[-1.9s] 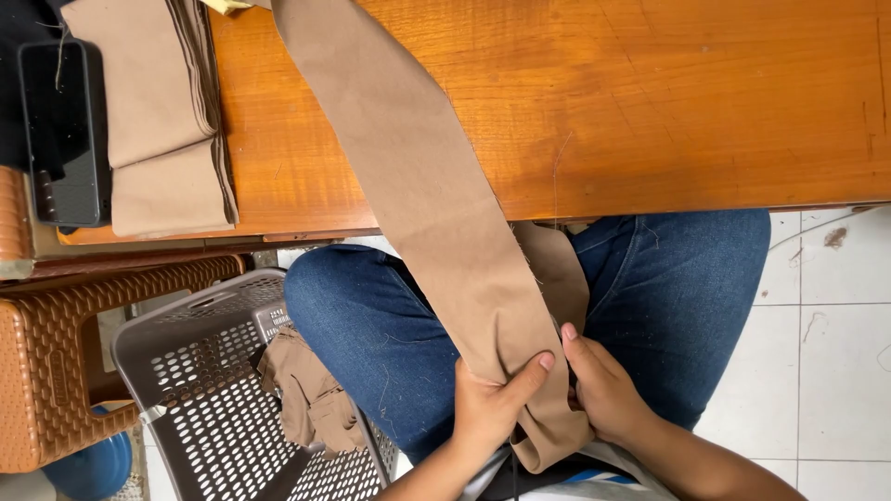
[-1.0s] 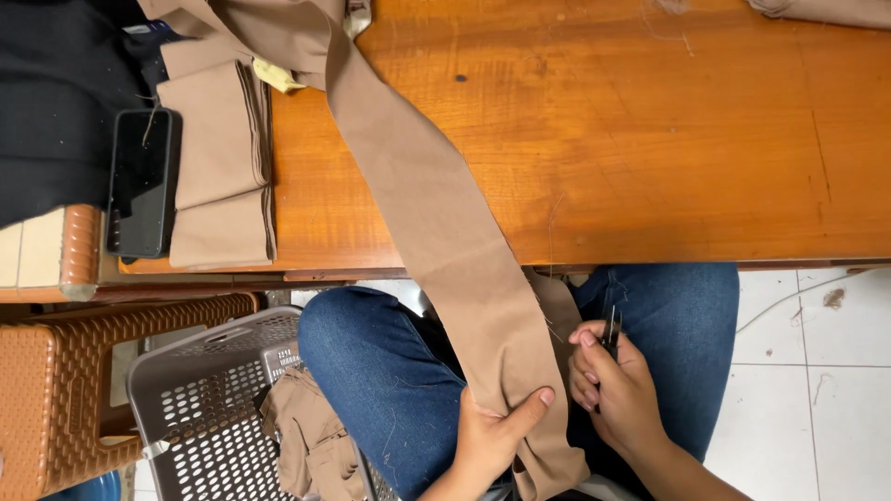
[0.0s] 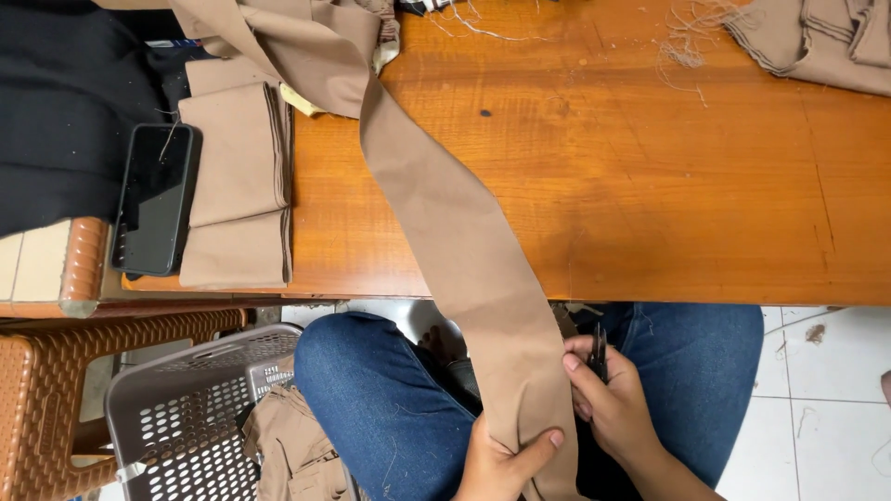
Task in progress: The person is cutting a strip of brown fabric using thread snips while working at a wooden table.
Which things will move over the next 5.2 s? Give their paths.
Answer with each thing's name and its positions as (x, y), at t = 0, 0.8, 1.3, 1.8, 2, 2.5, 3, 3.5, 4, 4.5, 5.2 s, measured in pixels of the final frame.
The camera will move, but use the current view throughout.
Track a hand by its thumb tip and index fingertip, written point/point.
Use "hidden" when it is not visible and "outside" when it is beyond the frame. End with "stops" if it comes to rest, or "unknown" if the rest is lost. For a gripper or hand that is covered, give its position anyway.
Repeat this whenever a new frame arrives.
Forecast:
long brown fabric strip: (480, 289) (486, 263) (448, 204) (446, 201) (439, 200) (440, 208) (443, 223) (446, 228) (459, 234) (467, 233) (438, 215)
black thread snips: (599, 355) (590, 311) (564, 237) (551, 250) (560, 238) (566, 244) (543, 273) (532, 274) (542, 258) (578, 219) (534, 273)
left hand: (560, 432)/(553, 389) (479, 317)/(507, 288) (415, 215)/(436, 183) (423, 197)/(424, 164) (472, 217)/(458, 174) (482, 224)/(460, 195) (475, 243)/(459, 213) (488, 250)/(470, 239) (508, 256)/(491, 246) (513, 254)/(498, 234) (492, 234)/(478, 224)
right hand: (569, 359)/(560, 353) (552, 313)/(554, 316) (519, 240)/(523, 246) (510, 258)/(516, 270) (522, 243)/(524, 261) (569, 209)/(525, 226) (549, 249)/(521, 280) (535, 250)/(499, 276) (551, 239)/(515, 242) (544, 224)/(538, 236) (535, 245)/(519, 290)

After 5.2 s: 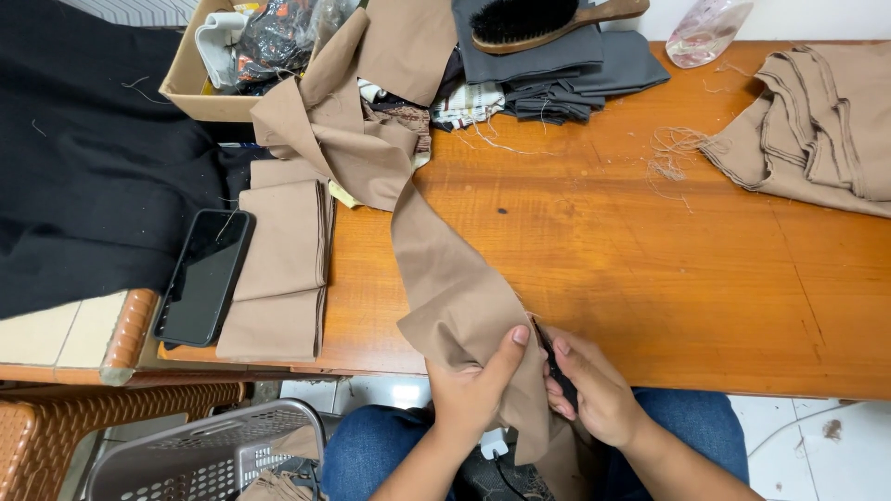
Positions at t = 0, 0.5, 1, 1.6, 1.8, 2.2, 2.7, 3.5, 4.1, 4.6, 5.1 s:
left hand: (518, 328)/(505, 318) (531, 333)/(516, 315) (544, 339)/(518, 323) (549, 341)/(524, 319) (543, 341)/(518, 319) (537, 342)/(534, 333) (538, 340)/(526, 320) (538, 336)/(513, 310) stops

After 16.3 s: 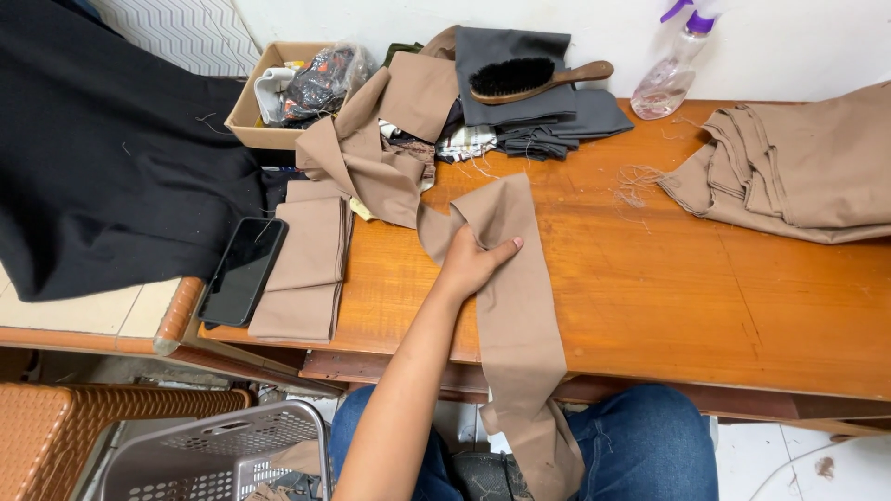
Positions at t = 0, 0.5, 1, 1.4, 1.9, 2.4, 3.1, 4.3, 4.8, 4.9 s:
long brown fabric strip: (515, 299) (516, 300) (513, 279) (509, 243) (512, 231) (505, 236) (506, 218) (515, 229) stops
black thread snips: hidden hidden hidden (571, 161) (558, 189) (552, 189) (546, 190) (546, 216) stops
left hand: (523, 242)/(511, 216) (525, 243)/(512, 218) (523, 219)/(484, 192) (519, 183)/(481, 158) (504, 165)/(480, 180) (478, 154)/(473, 163) (532, 151)/(515, 136) (520, 182)/(493, 176) stops

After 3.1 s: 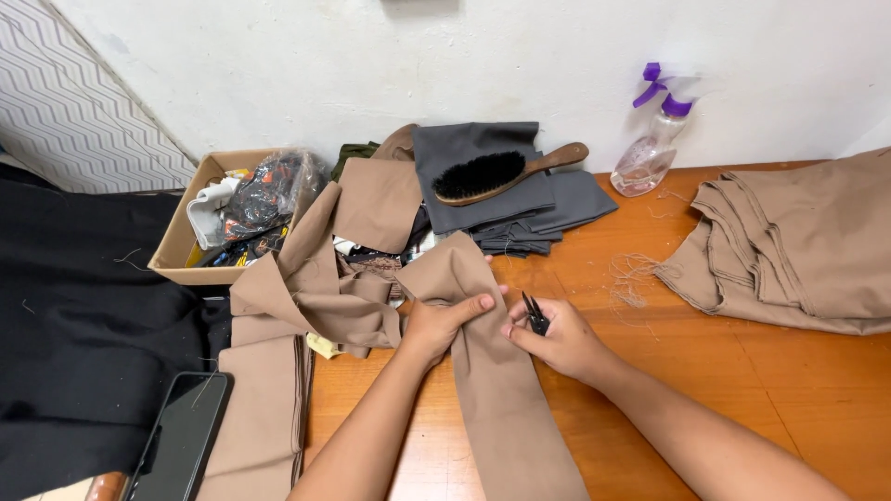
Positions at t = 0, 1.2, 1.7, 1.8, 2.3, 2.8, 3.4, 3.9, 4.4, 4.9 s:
black thread snips: (536, 316) (541, 354) (541, 348) (540, 348) (541, 346) (546, 350) (542, 345) (544, 345) (543, 344) (540, 334)
left hand: (517, 299)/(493, 267) (505, 311)/(472, 294) (506, 312)/(473, 296) (508, 312)/(474, 295) (507, 314)/(476, 294) (506, 314)/(476, 298) (510, 307)/(481, 288) (510, 312)/(480, 294) stops
right hand: (509, 334)/(506, 326) (523, 302)/(509, 329) (534, 305)/(512, 325) (535, 307)/(513, 326) (535, 304)/(511, 327) (534, 306)/(514, 330) (529, 302)/(509, 328) (533, 301)/(510, 327) (534, 300)/(508, 325) (528, 294)/(507, 313)

